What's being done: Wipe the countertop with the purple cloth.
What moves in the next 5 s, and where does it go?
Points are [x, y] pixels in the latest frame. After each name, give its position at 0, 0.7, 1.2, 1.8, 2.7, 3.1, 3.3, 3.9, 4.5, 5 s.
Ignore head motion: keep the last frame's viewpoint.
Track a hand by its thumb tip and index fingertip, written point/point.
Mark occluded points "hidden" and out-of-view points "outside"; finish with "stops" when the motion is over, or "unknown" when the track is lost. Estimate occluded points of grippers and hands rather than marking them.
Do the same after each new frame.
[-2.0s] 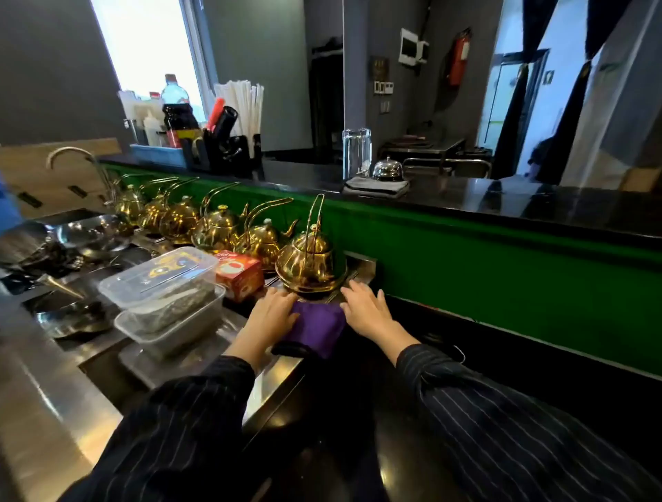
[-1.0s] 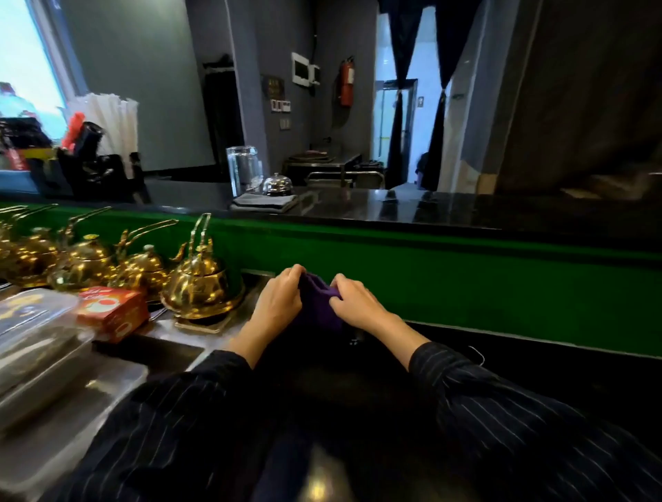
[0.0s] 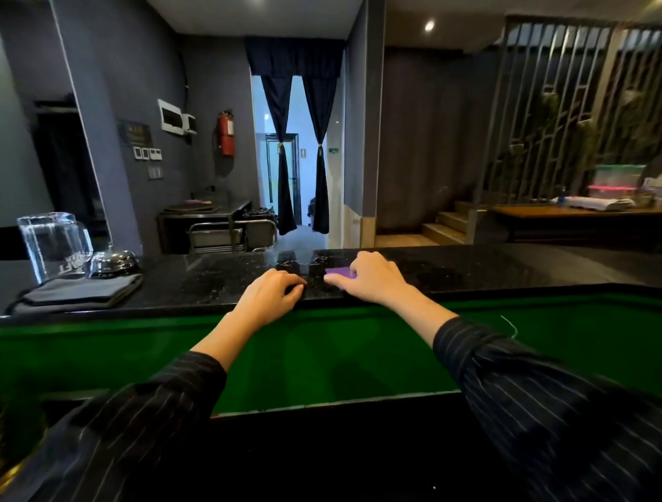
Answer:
purple cloth: [349, 275] [337, 260] [337, 259] [316, 261] [245, 271] [238, 275] [275, 277] [284, 289] [390, 269] [354, 265]
left hand: [299, 285]/[305, 283] [299, 283]/[309, 274] [296, 283]/[309, 277] [256, 286]/[264, 278] [203, 286]/[215, 280] [199, 284]/[201, 276] [202, 288]/[210, 272] [211, 282]/[212, 270] [309, 279]/[312, 275] [302, 282]/[306, 273]
right hand: [330, 276]/[365, 291] [318, 265]/[324, 255] [315, 254]/[323, 249] [294, 256]/[307, 255] [235, 271]/[234, 265] [220, 278]/[218, 270] [259, 274]/[254, 267] [264, 285]/[259, 275] [373, 266]/[373, 259] [339, 264]/[336, 257]

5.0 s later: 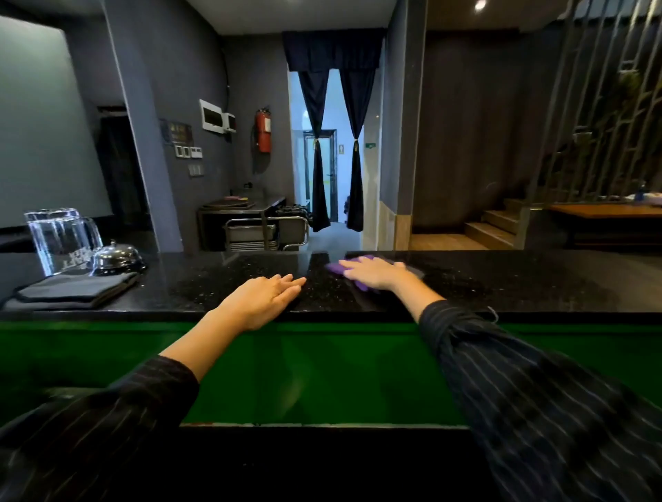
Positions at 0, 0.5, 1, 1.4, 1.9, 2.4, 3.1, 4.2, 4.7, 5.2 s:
purple cloth: [362, 271] [303, 265] [380, 278] [381, 301] [299, 323] [287, 282] [294, 262] [248, 280] [226, 297] [292, 309]
left hand: [296, 289]/[304, 279] [290, 278]/[286, 284] [277, 326]/[269, 293] [259, 350]/[265, 291] [246, 358]/[260, 291] [204, 363]/[221, 294] [193, 372]/[199, 298] [148, 332]/[155, 292] [147, 358]/[149, 283] [210, 312]/[201, 280]
right hand: [343, 270]/[343, 260] [282, 270]/[284, 261] [345, 283]/[363, 265] [354, 288]/[353, 277] [268, 307]/[275, 292] [264, 281]/[274, 268] [275, 260]/[289, 251] [226, 277]/[228, 268] [205, 292]/[206, 280] [262, 292]/[265, 282]

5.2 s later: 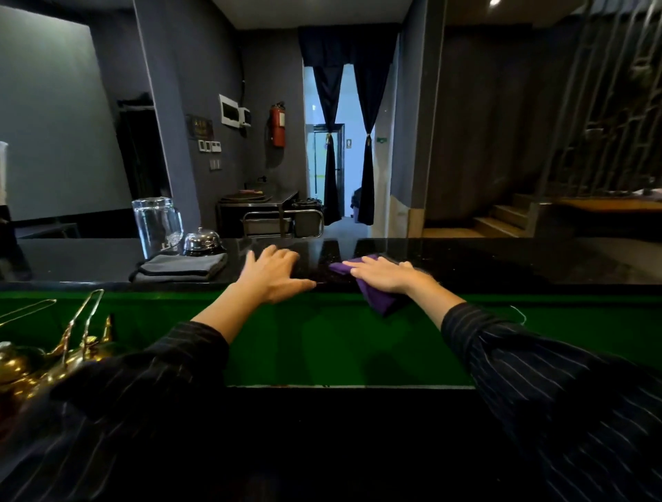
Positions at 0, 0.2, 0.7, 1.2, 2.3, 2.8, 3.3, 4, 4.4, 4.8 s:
purple cloth: [374, 283] [442, 276] [454, 261] [452, 251] [470, 259] [438, 259] [342, 250] [322, 266] [294, 268] [368, 279]
left hand: [314, 283]/[296, 258] [381, 289]/[375, 264] [385, 285]/[377, 264] [392, 279]/[380, 260] [389, 282]/[377, 261] [328, 289]/[316, 262] [306, 290]/[305, 260] [298, 299]/[272, 262] [261, 318]/[264, 262] [265, 329]/[270, 271]
right hand: [352, 268]/[346, 261] [421, 264]/[417, 256] [434, 262]/[436, 250] [436, 245]/[439, 240] [443, 265]/[450, 249] [421, 256]/[426, 250] [325, 247]/[331, 243] [309, 262]/[301, 255] [270, 265]/[272, 257] [353, 265]/[349, 256]

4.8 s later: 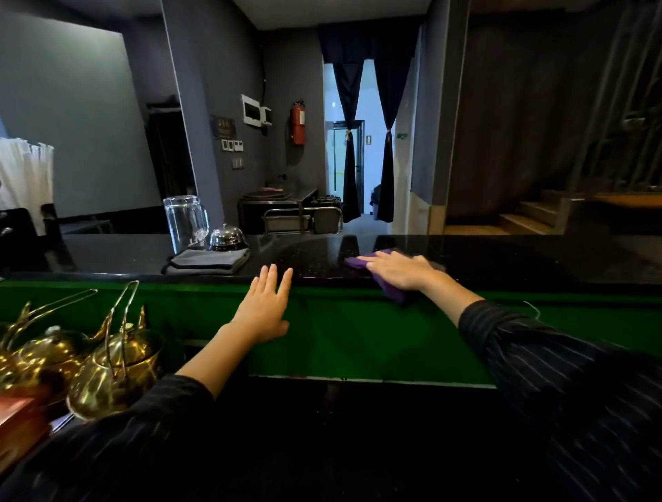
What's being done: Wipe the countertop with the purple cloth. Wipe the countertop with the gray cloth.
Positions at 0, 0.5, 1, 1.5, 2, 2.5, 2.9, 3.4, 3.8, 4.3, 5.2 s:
purple cloth: [386, 274] [484, 276] [468, 278] [441, 315] [395, 393] [166, 484] [86, 447] [101, 495] [117, 479] stops
gray cloth: [208, 261] [208, 261] [208, 261] [208, 261] [208, 261] [208, 261] [208, 261] [208, 261] [208, 261] [208, 261] [239, 247]
left hand: [285, 321]/[290, 266] [390, 307]/[394, 263] [378, 309]/[393, 263] [412, 272]/[422, 291] [365, 355]/[368, 339] [149, 421]/[131, 391] [62, 419]/[79, 397] [77, 476]/[88, 465] [99, 451]/[106, 439] [192, 327]/[201, 303] [207, 258]/[212, 253]
right hand: [370, 261]/[367, 252] [465, 262]/[452, 255] [442, 263]/[439, 265] [411, 296]/[402, 281] [396, 358]/[368, 323] [224, 423]/[223, 410] [164, 393]/[157, 391] [166, 455]/[162, 453] [165, 440]/[161, 430] [236, 301]/[235, 289] [260, 245]/[260, 243]

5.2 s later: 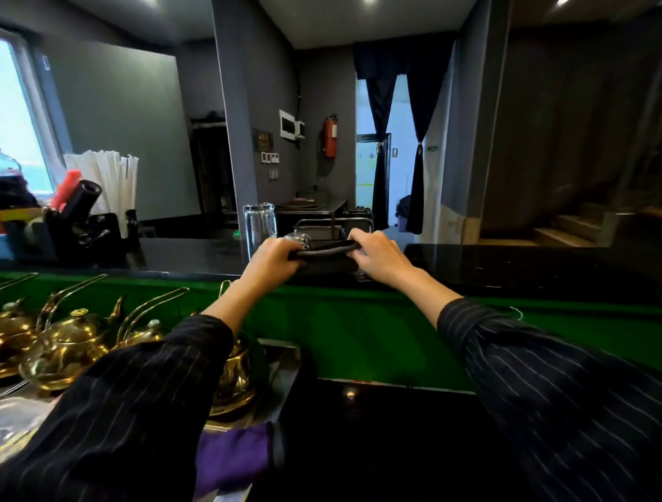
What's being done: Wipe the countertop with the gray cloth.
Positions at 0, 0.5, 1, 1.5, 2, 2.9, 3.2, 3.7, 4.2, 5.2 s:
gray cloth: [326, 252] [516, 267] [601, 274] [590, 296] [604, 277] [567, 273] [515, 256] [541, 264] [564, 261] [513, 269]
left hand: [299, 261]/[303, 257] [513, 247]/[499, 234] [592, 244]/[587, 224] [637, 286]/[602, 268] [651, 274]/[627, 257] [606, 271]/[589, 260] [547, 252]/[529, 247] [580, 262]/[561, 254] [599, 260]/[582, 255] [551, 267]/[537, 261]
right hand: [349, 250]/[350, 248] [516, 217]/[509, 218] [647, 263]/[640, 247] outside/[650, 280] outside outside/[653, 269] outside/[652, 269] outside/[653, 268] outside/[651, 268] [573, 255]/[571, 269]

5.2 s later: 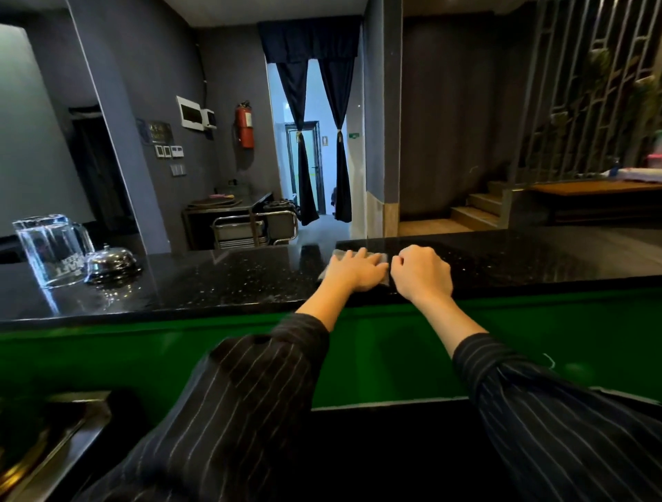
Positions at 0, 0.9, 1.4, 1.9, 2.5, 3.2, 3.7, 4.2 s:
gray cloth: [356, 268] [327, 264] [346, 248] [249, 271] [193, 282] [161, 286] [242, 258] [215, 262]
left hand: [384, 265]/[379, 257] [335, 272]/[344, 255] [354, 257]/[357, 246] [257, 265]/[260, 254] [197, 279]/[204, 263] [180, 281]/[182, 271] [257, 254]/[255, 250] [227, 258]/[229, 248]
right hand: [399, 251]/[403, 264] [371, 258]/[379, 266] [373, 261]/[378, 257] [388, 262]/[382, 258] [334, 256]/[333, 261] [326, 258]/[328, 265] [318, 255]/[325, 264] [316, 266]/[321, 264]

